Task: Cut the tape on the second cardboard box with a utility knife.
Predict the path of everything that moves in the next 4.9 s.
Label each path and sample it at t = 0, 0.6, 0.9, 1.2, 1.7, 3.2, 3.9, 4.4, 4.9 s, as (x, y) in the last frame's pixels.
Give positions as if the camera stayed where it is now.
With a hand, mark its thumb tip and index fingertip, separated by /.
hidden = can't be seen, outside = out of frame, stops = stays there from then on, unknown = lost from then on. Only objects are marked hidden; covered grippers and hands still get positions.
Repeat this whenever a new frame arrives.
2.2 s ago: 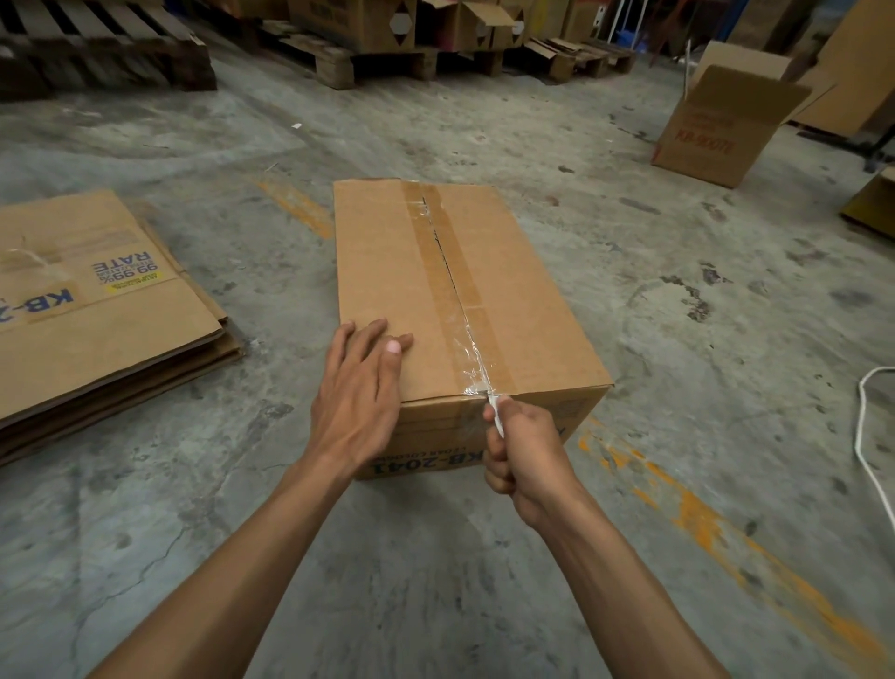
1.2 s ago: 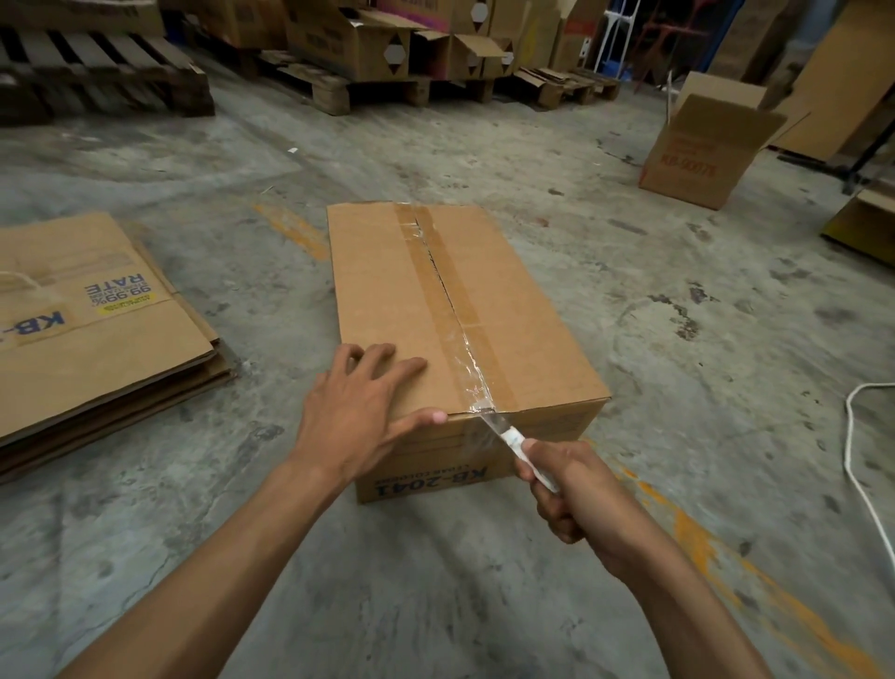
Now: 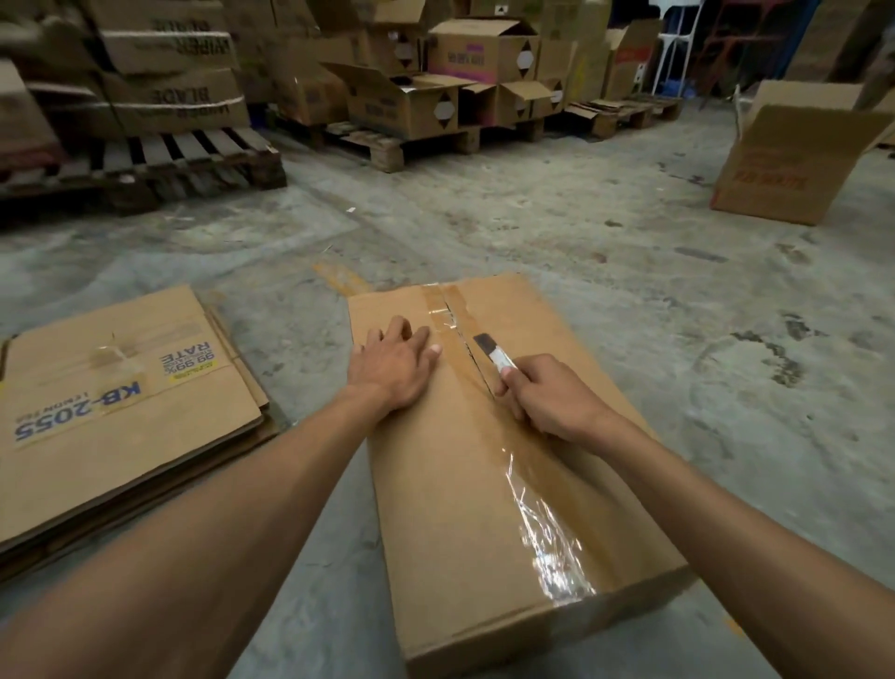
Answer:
white utility knife: (501, 360) (451, 290) (449, 288) (444, 288) (444, 286) (498, 394) (518, 422) (551, 489) (541, 433)
left hand: (436, 344)/(426, 332) (431, 320)/(425, 297) (430, 318)/(424, 296) (427, 309)/(425, 295) (420, 307)/(422, 290) (454, 336)/(454, 326) (465, 390)/(473, 364) (486, 406)/(497, 387) (500, 409)/(513, 387)
right hand: (505, 365)/(500, 397) (458, 292)/(463, 296) (453, 296)/(455, 296) (436, 296)/(446, 294) (439, 297)/(448, 294) (508, 402)/(505, 399) (523, 429)/(527, 431) (563, 505)/(560, 503) (549, 445)/(556, 437)

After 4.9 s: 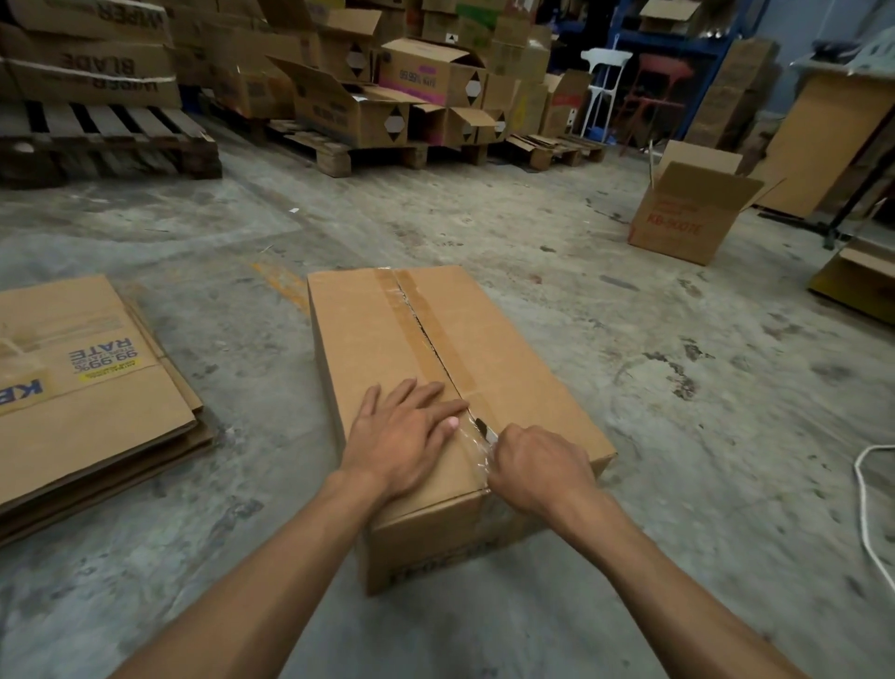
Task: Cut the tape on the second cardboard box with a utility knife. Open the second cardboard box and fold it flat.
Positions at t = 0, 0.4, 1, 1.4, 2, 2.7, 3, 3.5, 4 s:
cardboard box printed KB-2041: (445, 406) (445, 406) (445, 406) (445, 406) (445, 406) (471, 400) (483, 394) (512, 370) (448, 377)
white utility knife: (488, 435) (518, 491) (530, 503) (343, 672) outside outside hidden hidden hidden
left hand: (454, 412)/(464, 392) (457, 412)/(471, 395) (456, 404)/(466, 387) (444, 410)/(453, 399) (453, 413)/(458, 397) (464, 417)/(466, 384) (530, 392)/(500, 378) (527, 268)/(540, 311) (256, 377)/(282, 399)
right hand: (498, 445)/(503, 438) (527, 506)/(532, 510) (535, 500)/(558, 534) (357, 678)/outside (396, 554)/(395, 542) (584, 381)/(584, 376) (644, 361)/(638, 375) (720, 289)/(736, 253) (403, 368)/(420, 336)

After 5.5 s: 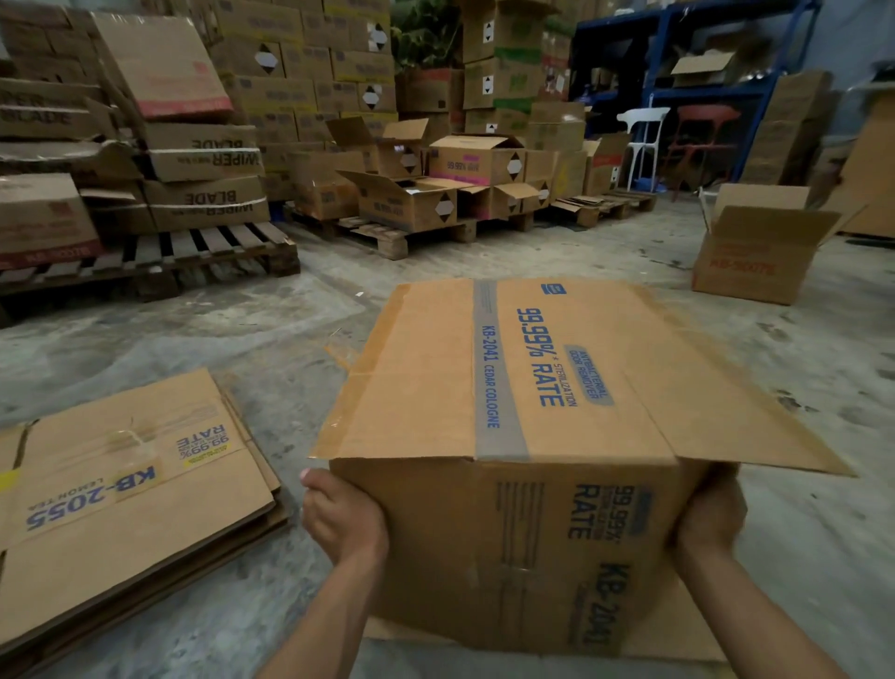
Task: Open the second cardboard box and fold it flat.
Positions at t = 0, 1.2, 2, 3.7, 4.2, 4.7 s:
cardboard box printed KB-2041: (531, 455) (551, 422) (559, 411) (597, 424) (543, 468) (551, 464)
left hand: (300, 471)/(349, 479) (536, 406)/(543, 416) (487, 329)/(476, 343) (494, 392)/(491, 404) (391, 447)/(411, 450) (394, 395)/(407, 393)
right hand: (712, 463)/(672, 462) (638, 381)/(647, 373) (689, 397)/(634, 356) (688, 399)/(742, 390) unknown

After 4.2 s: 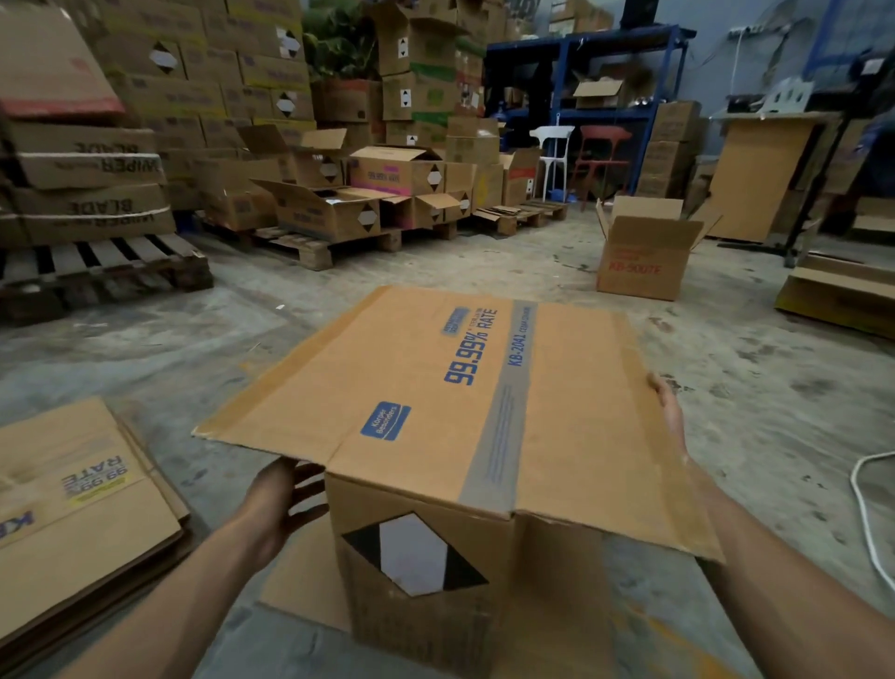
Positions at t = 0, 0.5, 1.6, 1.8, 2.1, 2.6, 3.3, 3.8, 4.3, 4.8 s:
cardboard box printed KB-2041: (454, 462) (461, 457) (497, 478) (524, 477) (539, 486) (485, 527) (474, 545) (471, 544) (461, 551) (472, 547)
left hand: (304, 457)/(324, 458) (305, 406)/(320, 403) (384, 483)/(388, 505) (415, 488)/(446, 524) (413, 502)/(447, 531) (424, 542)/(418, 529) (458, 569)/(440, 536) (451, 534)/(447, 503) (441, 468)/(440, 445) (410, 553)/(416, 528)

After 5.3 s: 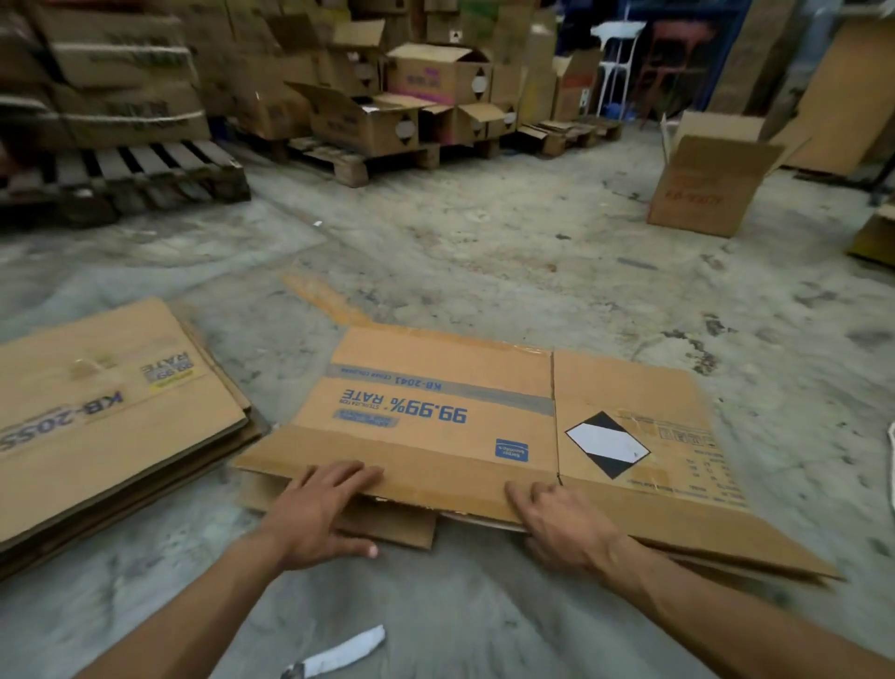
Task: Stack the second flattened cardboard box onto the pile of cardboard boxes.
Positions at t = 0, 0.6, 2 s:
cardboard box printed KB-2041: (510, 441) (550, 350) outside
left hand: (382, 547)/(381, 462) (356, 400)/(384, 342) outside
right hand: (528, 524)/(515, 485) (641, 389)/(596, 351) outside

